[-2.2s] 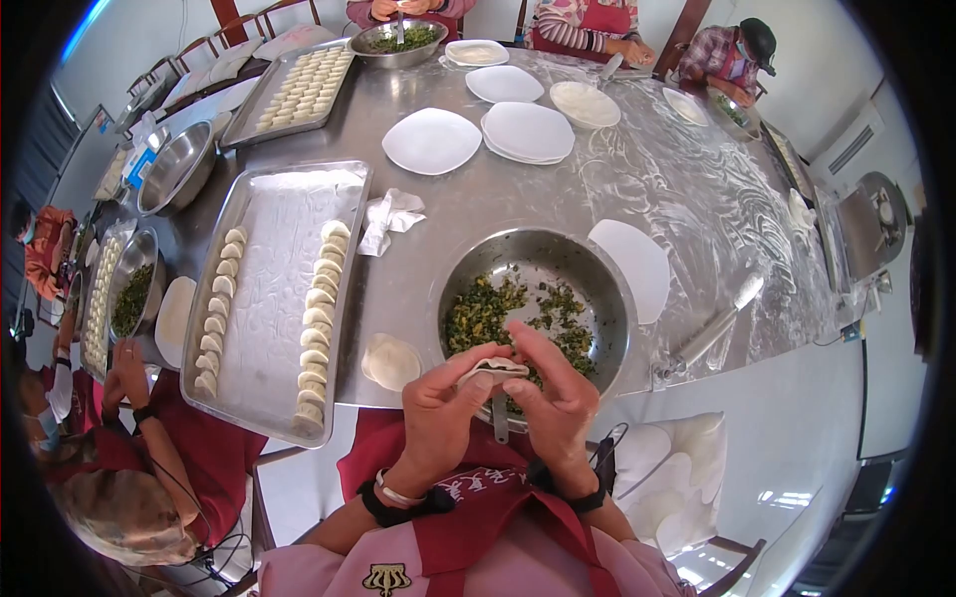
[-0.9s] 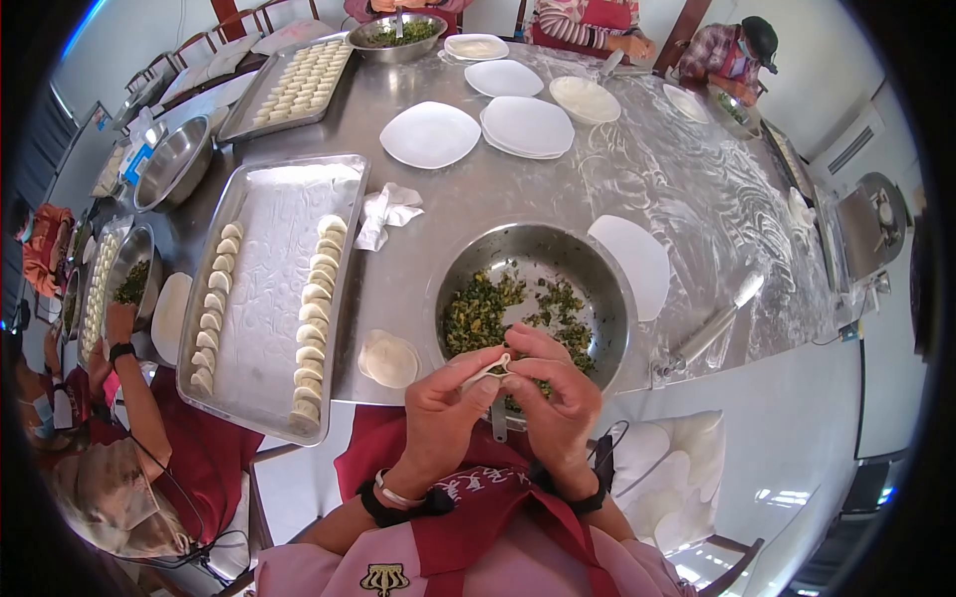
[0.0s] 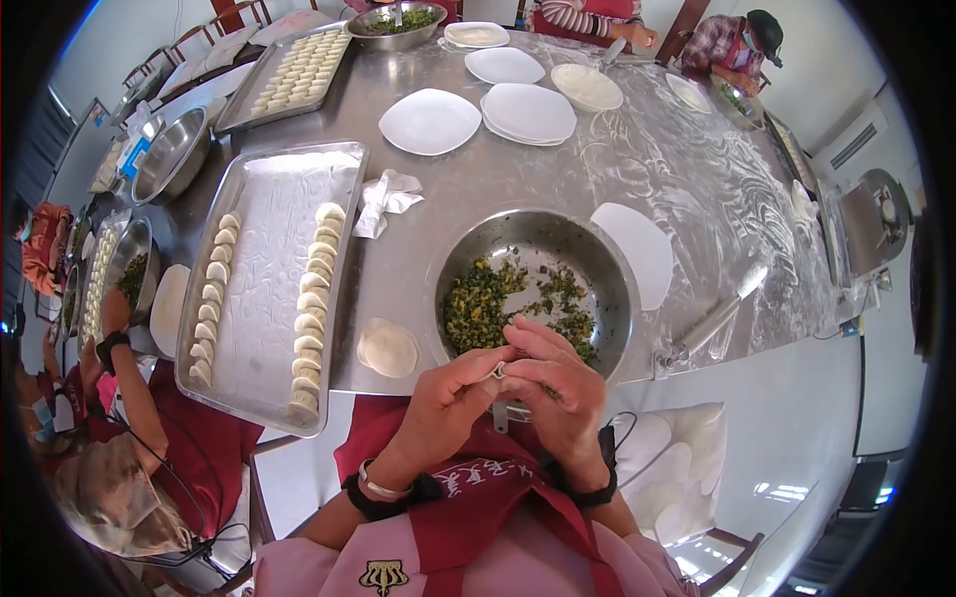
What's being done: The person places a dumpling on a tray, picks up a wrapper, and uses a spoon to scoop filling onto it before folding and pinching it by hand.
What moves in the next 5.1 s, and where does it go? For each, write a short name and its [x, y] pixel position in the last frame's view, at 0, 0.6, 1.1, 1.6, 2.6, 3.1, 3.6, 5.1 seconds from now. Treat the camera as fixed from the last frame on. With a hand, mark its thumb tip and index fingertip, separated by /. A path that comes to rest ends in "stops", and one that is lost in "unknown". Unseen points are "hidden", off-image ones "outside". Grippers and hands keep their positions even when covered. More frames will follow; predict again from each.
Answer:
dumpling: [497, 373] [488, 376] [485, 376] [498, 399] [498, 423] [524, 425] [524, 406] [486, 409]
left hand: [491, 383]/[508, 352] [499, 386]/[500, 333] [491, 384]/[494, 342] [491, 405]/[501, 362] [497, 429]/[502, 394] [523, 431]/[531, 397] [519, 421]/[526, 367] [487, 425]/[494, 376]
right hand: [504, 384]/[510, 357] [507, 381]/[509, 364] [501, 385]/[503, 352] [667, 341]/[680, 324] [631, 261]/[643, 257] [631, 326]/[632, 320] [653, 357]/[664, 329] [500, 413]/[502, 392]

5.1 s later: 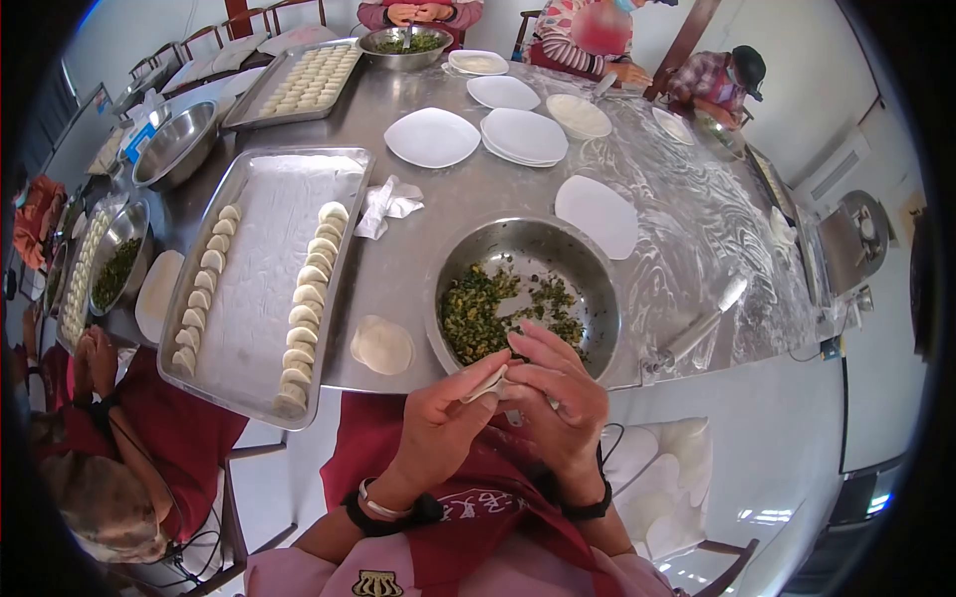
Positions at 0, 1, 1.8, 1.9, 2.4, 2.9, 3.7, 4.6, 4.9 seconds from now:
dumpling: [493, 384] [489, 389] [488, 402] [485, 408] [499, 398] [501, 422] [482, 414] [488, 401] [486, 399]
left hand: [493, 401]/[500, 353] [486, 401]/[492, 350] [490, 406]/[489, 342] [493, 410]/[492, 339] [490, 410]/[494, 356] [496, 425]/[493, 355] [496, 426]/[495, 378] [475, 399]/[496, 364] [469, 399]/[491, 358]
right hand: [507, 387]/[510, 363] [495, 392]/[503, 370] [488, 409]/[492, 389] [487, 413]/[491, 394] [498, 391]/[503, 381] [488, 420]/[485, 394] [477, 424]/[476, 394] [482, 406]/[482, 350] [482, 400]/[487, 347]

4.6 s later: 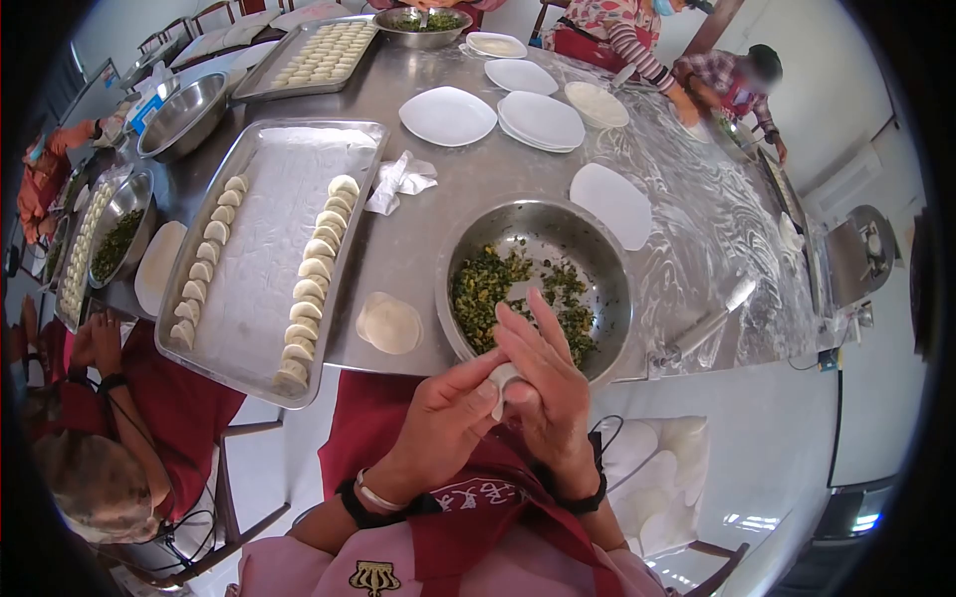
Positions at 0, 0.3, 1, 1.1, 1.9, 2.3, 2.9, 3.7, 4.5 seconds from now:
dumpling: [503, 387] [501, 384] [503, 385] [502, 386] [494, 399] [488, 406] [491, 379] [499, 400] [497, 411]
left hand: [490, 383]/[512, 347] [484, 384]/[507, 341] [490, 388]/[512, 345] [489, 386]/[511, 345] [466, 376]/[507, 370] [476, 378]/[510, 363] [494, 397]/[499, 351] [501, 401]/[513, 386] [499, 409]/[511, 395]
right hand: [499, 391]/[500, 332] [499, 385]/[505, 329] [518, 379]/[523, 366] [516, 381]/[520, 365] [497, 404]/[496, 379] [488, 408]/[490, 392] [500, 380]/[506, 365] [495, 388]/[499, 373] [487, 398]/[489, 382]

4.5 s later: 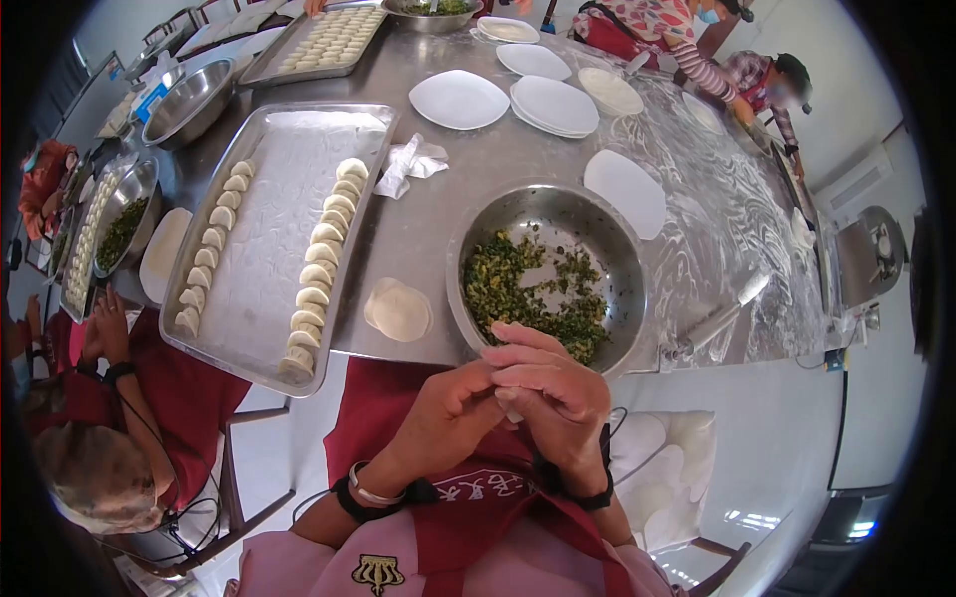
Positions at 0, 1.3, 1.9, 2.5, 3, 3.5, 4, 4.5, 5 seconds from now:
dumpling: [508, 403] [503, 401] [523, 352] [314, 169] [361, 144] [368, 157] [368, 150] [366, 141] [366, 141]
left hand: [510, 401]/[523, 386] [497, 391]/[532, 367] [503, 346]/[526, 322] [321, 176]/[329, 153] [357, 139]/[369, 130] [360, 153]/[374, 145] [370, 157]/[380, 138] [402, 308]/[400, 282] [404, 306]/[399, 297]
right hand: [498, 390]/[501, 373] [501, 404]/[505, 359] [527, 354]/[523, 301] [600, 333]/[587, 317] [600, 303]/[591, 296] [596, 305]/[588, 295] [583, 345]/[571, 322] [547, 401]/[537, 371] [540, 378]/[536, 356]

